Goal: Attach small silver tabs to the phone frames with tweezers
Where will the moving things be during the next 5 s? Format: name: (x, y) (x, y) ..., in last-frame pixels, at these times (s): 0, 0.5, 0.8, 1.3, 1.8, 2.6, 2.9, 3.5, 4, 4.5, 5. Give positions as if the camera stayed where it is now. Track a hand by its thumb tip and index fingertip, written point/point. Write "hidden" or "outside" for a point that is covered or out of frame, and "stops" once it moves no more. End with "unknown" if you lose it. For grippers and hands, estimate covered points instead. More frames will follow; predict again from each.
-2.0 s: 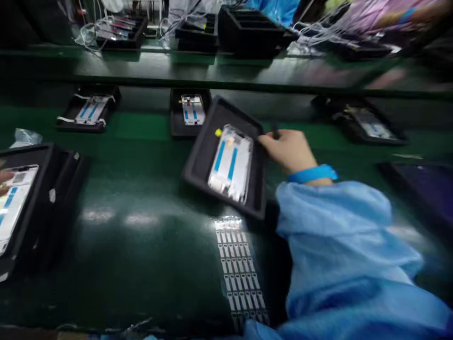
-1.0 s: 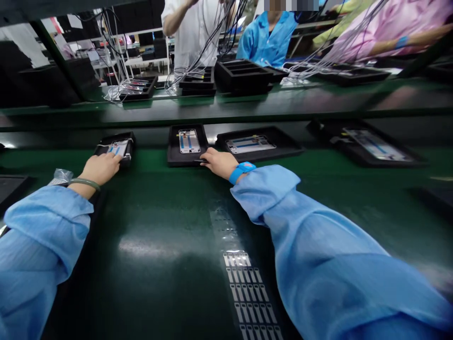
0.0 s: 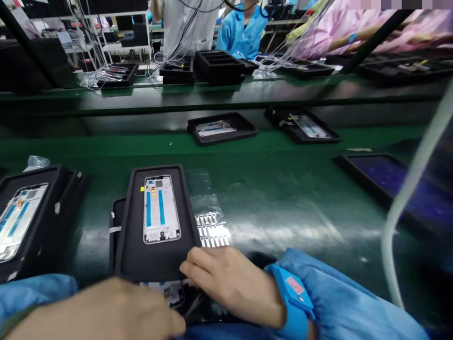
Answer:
black foam tray with phone frame: (159, 222) (155, 256) stops
black tray with two white tape bands and phone frame: (141, 218) (148, 278) hidden hidden hidden hidden hidden hidden hidden hidden hidden
black tweezers: (204, 180) (241, 211) (242, 208) (238, 208) (220, 194) (163, 177) (155, 181) (156, 182) stops
small silver tab: hidden hidden hidden (214, 218) (193, 202) (144, 194) (140, 201) (141, 201) (141, 200) (140, 199) (143, 203)
right hand: (189, 276)/(182, 269) (233, 207)/(219, 220) (224, 206)/(229, 208) (221, 205)/(226, 208) (211, 187)/(213, 192) (147, 179)/(153, 178) (139, 187)/(144, 186) (142, 188)/(145, 187) (141, 187)/(145, 187) (142, 186)/(147, 187) (143, 187)/(145, 183)

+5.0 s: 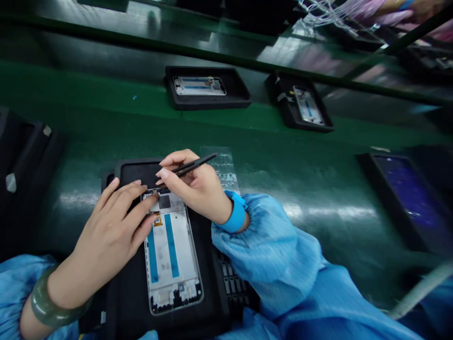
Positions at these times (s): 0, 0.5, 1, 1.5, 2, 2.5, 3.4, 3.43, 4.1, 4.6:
black tweezers: (188, 168) (181, 178) (179, 179) (181, 178) (178, 179) (182, 178) (176, 185) (178, 183) (175, 171) (179, 173)
right hand: (161, 173)/(161, 165) (160, 179)/(157, 178) (159, 178)/(156, 178) (160, 180)/(155, 179) (158, 179)/(153, 178) (158, 180)/(156, 179) (153, 185)/(151, 185) (154, 185)/(151, 185) (152, 177)/(150, 176) (158, 177)/(155, 176)

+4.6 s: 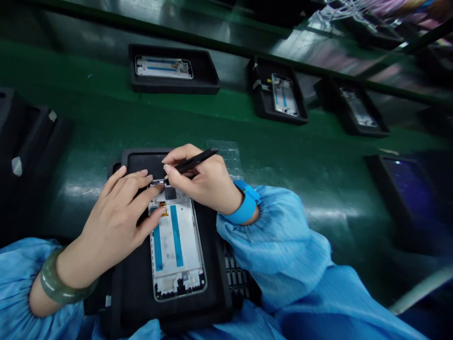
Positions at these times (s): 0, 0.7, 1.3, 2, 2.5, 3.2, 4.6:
black foam tray with phone frame: (173, 238) (174, 243) (124, 105) (57, 25) outside hidden hidden
black tweezers: (190, 163) (182, 156) (188, 37) (205, 11) outside (307, 213) (297, 207)
small silver tab: hidden hidden hidden hidden hidden (266, 215) (219, 219)
left hand: (159, 208)/(161, 187) (157, 210)/(163, 193) (78, 168)/(58, 130) (133, 188)/(124, 156) (139, 193)/(130, 162) (241, 257)/(253, 231) (238, 234)/(221, 239)
right hand: (168, 167)/(165, 165) (180, 159)/(176, 148) (182, 62)/(185, 71) (124, 32)/(123, 33) outside/(196, 31) (283, 211)/(284, 208) (267, 212)/(257, 198)

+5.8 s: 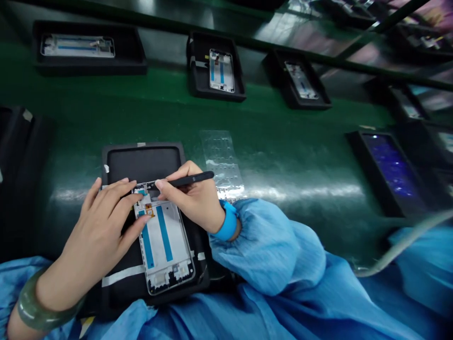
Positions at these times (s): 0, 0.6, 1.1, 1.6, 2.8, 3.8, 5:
black tweezers: (184, 180) (186, 180) (184, 181) (186, 181) (198, 165) (177, 169) (170, 170)
left hand: (143, 216)/(140, 197) (144, 217)/(141, 197) (144, 216)/(142, 197) (145, 216)/(142, 196) (143, 212)/(147, 193) (144, 211)/(146, 189) (144, 211)/(146, 188)
right hand: (157, 184)/(169, 182) (159, 183)/(169, 182) (158, 183)/(167, 183) (159, 184)/(167, 182) (166, 167)/(176, 165) (156, 175)/(154, 172) (148, 176)/(150, 172)

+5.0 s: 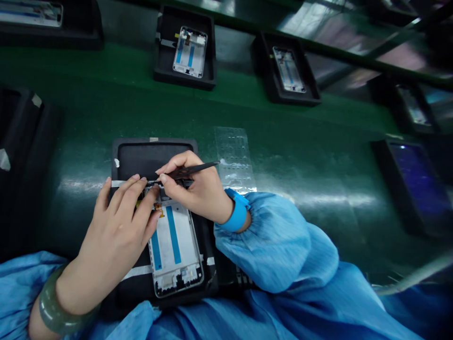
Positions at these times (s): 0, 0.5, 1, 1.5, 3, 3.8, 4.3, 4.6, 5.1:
black tray with two white tape bands and phone frame: (164, 224) (164, 224) (164, 224) (164, 224) (164, 224) (164, 224) (164, 224) (157, 227) (158, 196)
black tray with side tape patch and phone frame: (185, 48) (185, 48) (185, 48) (185, 48) (185, 48) (185, 48) (185, 48) (185, 48) (126, 25)
black tweezers: (187, 172) (186, 172) (185, 172) (194, 169) (189, 164) (188, 166) (213, 136) (175, 142) (193, 120)
left hand: (154, 212)/(157, 188) (154, 213)/(157, 188) (153, 212)/(156, 188) (155, 214)/(156, 189) (155, 213)/(156, 189) (155, 213)/(156, 189) (152, 211)/(155, 192) (143, 169)/(138, 145) (116, 68)/(115, 65)
right hand: (162, 177)/(164, 172) (164, 178)/(163, 175) (165, 178)/(161, 177) (164, 177)/(170, 173) (164, 172)/(166, 172) (163, 174)/(166, 172) (200, 142)/(191, 144) (178, 149)/(178, 142) (190, 126)/(192, 123)

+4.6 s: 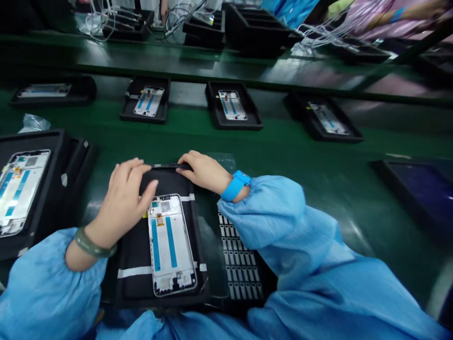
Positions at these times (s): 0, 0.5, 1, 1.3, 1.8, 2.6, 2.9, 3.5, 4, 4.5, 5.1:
black tray with two white tape bands and phone frame: (163, 234) (164, 208) (178, 111) (163, 102) stops
black tray with side tape patch and phone frame: (146, 99) (146, 99) (144, 101) (162, 162) (174, 233) stops
black tweezers: (177, 166) (190, 150) (197, 104) (240, 103) (272, 199) (265, 202) (254, 194) (210, 180) (202, 180) stops
small silver tab: hidden hidden hidden hidden hidden (234, 210) (215, 202) (181, 194) (175, 193) stops
left hand: (153, 183)/(151, 167) (138, 121)/(137, 119) (135, 122)/(130, 115) (140, 207)/(148, 195) (183, 324)/(179, 307) (234, 256)/(234, 226) (214, 210)/(211, 208) (168, 220)/(168, 200) (167, 221)/(168, 204) stops
right hand: (180, 171)/(179, 166) (188, 154)/(190, 152) (199, 113)/(201, 113) (233, 94)/(222, 112) (250, 199)/(253, 198) (249, 198)/(248, 199) (238, 189)/(236, 191) (189, 184)/(193, 184) (181, 186)/(185, 186) stops

